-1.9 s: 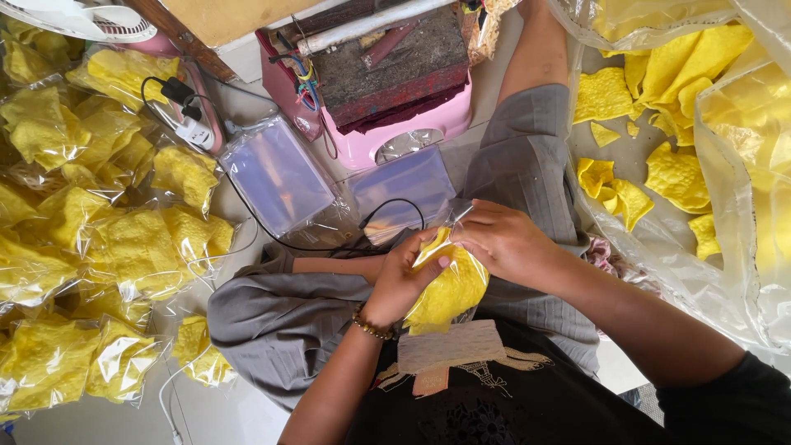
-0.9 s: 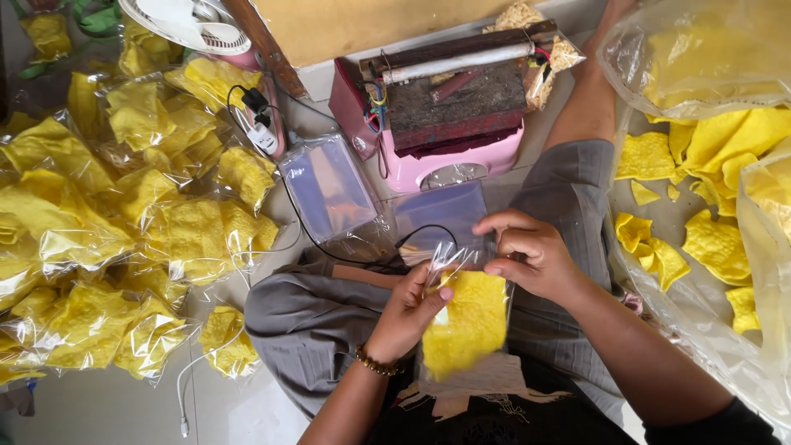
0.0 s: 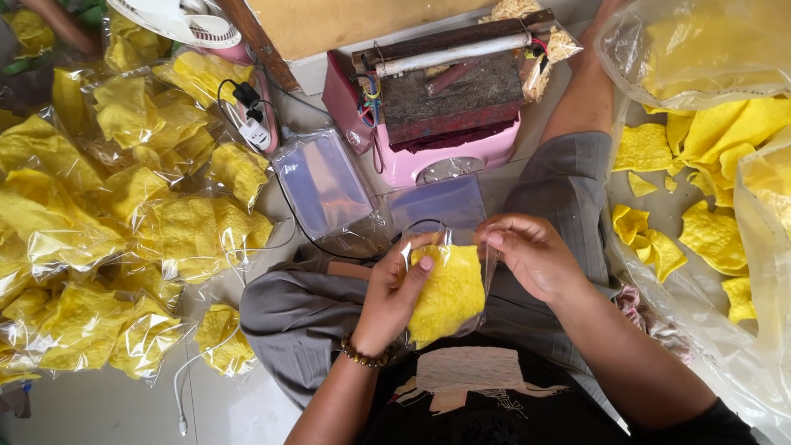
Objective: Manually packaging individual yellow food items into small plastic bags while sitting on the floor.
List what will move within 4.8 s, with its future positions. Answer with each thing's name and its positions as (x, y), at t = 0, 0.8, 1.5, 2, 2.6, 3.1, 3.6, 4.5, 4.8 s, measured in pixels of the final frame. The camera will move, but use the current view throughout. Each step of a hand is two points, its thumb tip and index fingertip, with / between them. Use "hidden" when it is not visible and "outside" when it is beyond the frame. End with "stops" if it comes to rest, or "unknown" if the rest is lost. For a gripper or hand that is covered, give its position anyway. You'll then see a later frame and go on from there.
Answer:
clear plastic bag of yellow crackers: (447, 287) (508, 239) (505, 119) (468, 111) (462, 109) (471, 125) (477, 223) (306, 265) hidden
left hand: (429, 256)/(438, 232) (467, 203)/(480, 215) (462, 113)/(468, 105) (419, 67)/(416, 72) (410, 74)/(411, 75) (429, 124)/(430, 128) (425, 206)/(427, 207) (268, 269)/(250, 254) (312, 215)/(311, 200)
right hand: (493, 235)/(484, 234) (572, 211)/(571, 222) (551, 114)/(546, 110) (504, 54)/(503, 61) (504, 47)/(501, 54) (509, 89)/(514, 64) (573, 202)/(556, 206) (457, 293)/(449, 235) (625, 207)/(639, 192)

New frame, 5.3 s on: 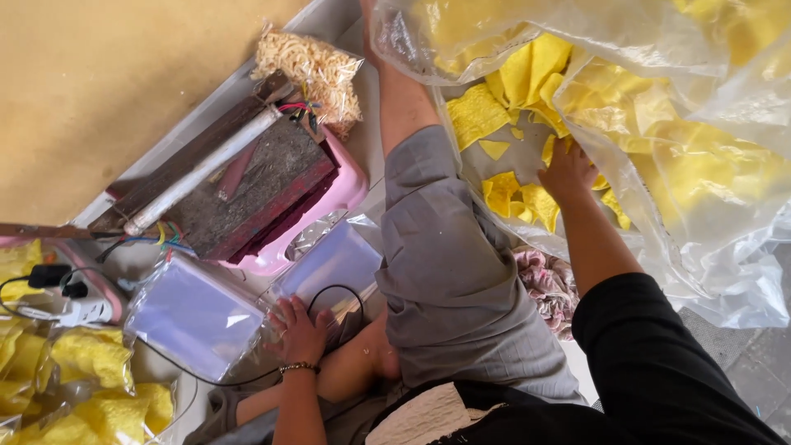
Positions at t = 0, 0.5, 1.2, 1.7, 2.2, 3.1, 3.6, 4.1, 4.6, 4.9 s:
small clear plastic bag: hidden (293, 302) outside (333, 412) (357, 387) (393, 349) (399, 357) (383, 356) (422, 393) (424, 379)
curved yellow cracker: (571, 161) (559, 162) (368, 373) (351, 395) (345, 364) (396, 362) (401, 372) (386, 363) (416, 405) (415, 413)
curved yellow cracker: (539, 205) (539, 205) (539, 205) (539, 205) (539, 205) (543, 207) (572, 187) (487, 163) (433, 295) (428, 334)
left hand: (324, 310)/(291, 298) (284, 323)/(255, 310) (290, 386)/(274, 373) (301, 388)/(310, 358) (353, 380)/(344, 340) (389, 369)/(367, 333) (380, 391)/(376, 334) (350, 361)/(334, 322) (391, 370)/(391, 316) (410, 382)/(387, 321)
right hand: (538, 172)/(560, 137) (562, 170)/(558, 155) (408, 350)/(400, 337) (392, 384)/(377, 394) (371, 431)/(356, 371) (534, 203)/(559, 178) (588, 180)/(587, 154) (498, 168)/(509, 165) (462, 282)/(452, 277) (454, 317)/(439, 325)

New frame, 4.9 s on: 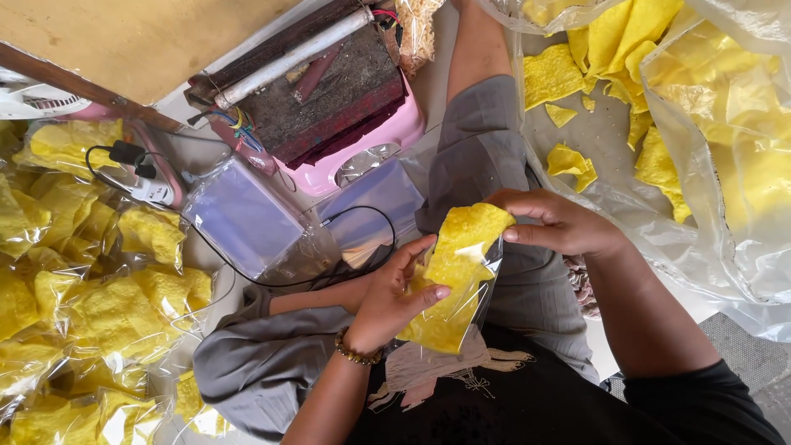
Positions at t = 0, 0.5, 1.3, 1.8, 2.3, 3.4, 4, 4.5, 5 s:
small clear plastic bag: (452, 294) (459, 305) (433, 263) (410, 273) (369, 252) (331, 132) (324, 136) (333, 297) (320, 345)
curved yellow cracker: (467, 250) (462, 295) (435, 272) hidden hidden hidden hidden hidden hidden
left hand: (439, 291)/(426, 238) (461, 288)/(456, 241) (424, 253)/(408, 210) (368, 250)/(374, 226) (308, 259)/(311, 257) (260, 102)/(267, 106) (251, 108)/(257, 110) (283, 263)/(290, 262) (262, 339)/(261, 326)
right hand: (500, 230)/(483, 237) (469, 270)/(482, 278) (469, 211)/(467, 174) (461, 220)/(454, 214) (442, 220)/(431, 224) (345, 44)/(351, 50) (346, 48)/(347, 52) (348, 233)/(344, 238) (345, 359)/(329, 331)

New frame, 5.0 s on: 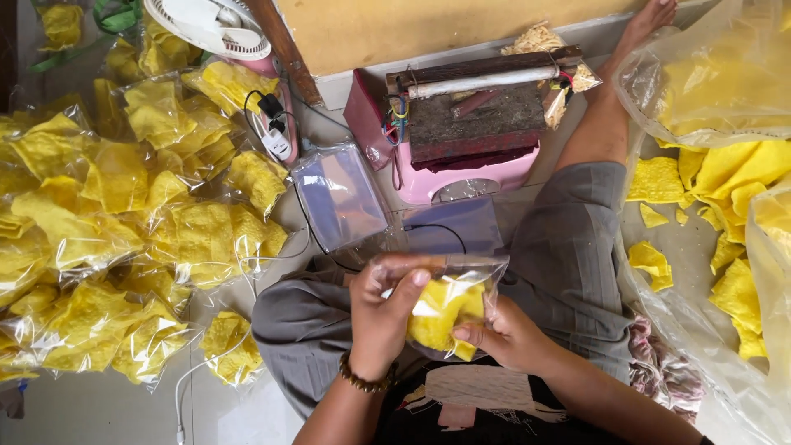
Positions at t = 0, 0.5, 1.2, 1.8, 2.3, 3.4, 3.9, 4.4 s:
small clear plastic bag: (450, 307) (444, 318) (476, 276) (467, 175) (466, 174) (431, 289) (476, 394) (371, 302)
left hand: (425, 276)/(423, 266) (442, 299)/(436, 278) (436, 224)/(438, 222) (434, 103)/(439, 104) (432, 100)/(436, 100) (367, 267)/(372, 267) (433, 389)/(432, 374) (280, 226)/(290, 212)
right hand: (454, 331)/(439, 305) (496, 313)/(483, 249) (549, 202)/(545, 209) (515, 85)/(514, 90) (516, 82)/(516, 85) (519, 251)/(501, 248) (472, 390)/(469, 344) (598, 209)/(598, 190)

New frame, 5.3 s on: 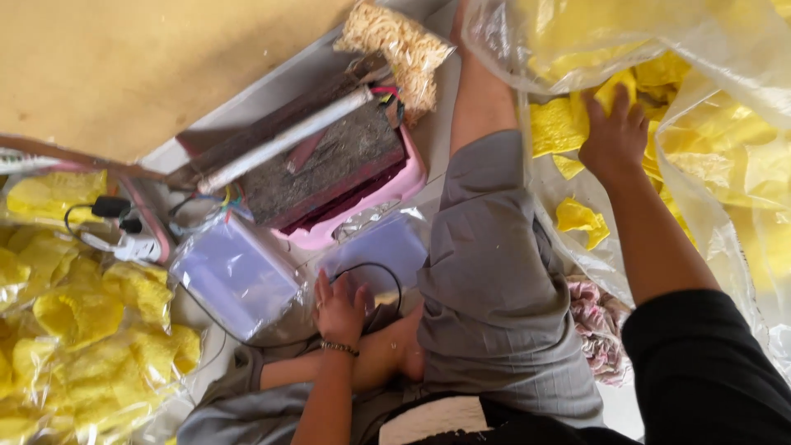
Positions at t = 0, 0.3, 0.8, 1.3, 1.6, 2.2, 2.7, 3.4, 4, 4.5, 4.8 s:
small clear plastic bag: hidden hidden hidden hidden (350, 285) (355, 330) (343, 387) (368, 434) (380, 439) (393, 406) (409, 430)
long flat yellow cracker: hidden hidden (599, 233) (609, 223) (653, 225) (466, 285) (471, 294) (447, 333) (444, 368) (389, 382) outside
black cable: (278, 346) (332, 300) (179, 282) (199, 278) stops
left hand: (363, 291)/(346, 279) (342, 300)/(342, 284) (127, 379)/(114, 375) (358, 288)/(338, 261) (337, 294)/(329, 274) (319, 339)/(320, 327) (346, 376)/(334, 358) (336, 413)/(357, 397) (355, 396)/(366, 401) (384, 391)/(375, 350) outside/(362, 345)
right hand: (596, 146)/(587, 101) (582, 227)/(560, 190) (608, 251)/(614, 214) (619, 224)/(638, 241) (697, 232)/(684, 219) (492, 279)/(482, 253) (533, 294)/(506, 251) (485, 315)/(470, 291) (489, 370)/(489, 334) (418, 389)/(407, 372) (428, 413)/(436, 421)

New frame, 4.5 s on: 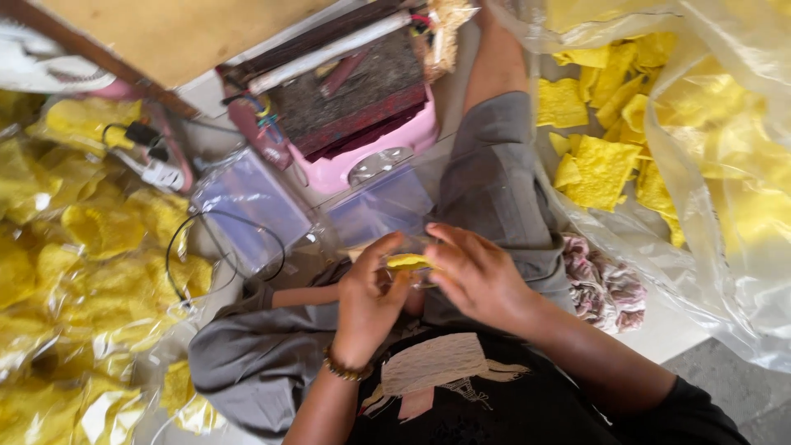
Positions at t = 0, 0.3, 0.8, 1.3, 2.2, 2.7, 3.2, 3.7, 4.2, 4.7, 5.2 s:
small clear plastic bag: (410, 282) (426, 289) (421, 275) (443, 279) (421, 303) (417, 284) (415, 261) (398, 227) (358, 121) (357, 119) (353, 210)
long flat yellow cracker: (408, 262) (428, 304) (423, 282) (439, 289) hidden hidden hidden hidden hidden hidden hidden
square yellow cracker: (599, 172) (599, 172) (588, 182) (533, 141) (425, 312) (416, 288) (417, 262) (401, 229) (358, 125) (356, 122) (358, 214)
left hand: (402, 273)/(397, 237) (427, 298)/(391, 216) (407, 281)/(387, 240) (421, 281)/(419, 252) (413, 276)/(419, 251) (353, 273)/(363, 247) (370, 269)/(356, 269) (357, 234)/(360, 232) (291, 85)/(297, 91) (287, 84)/(293, 87) (337, 194)/(341, 189)
right hand: (433, 269)/(427, 247) (442, 282)/(448, 289) (579, 137)/(601, 143) (590, 151)/(602, 135) (445, 276)/(443, 272) (476, 257)/(466, 249) (474, 244)/(476, 242) (442, 206)/(437, 211) (381, 42)/(384, 47) (380, 38)/(382, 42) (354, 180)/(346, 178)

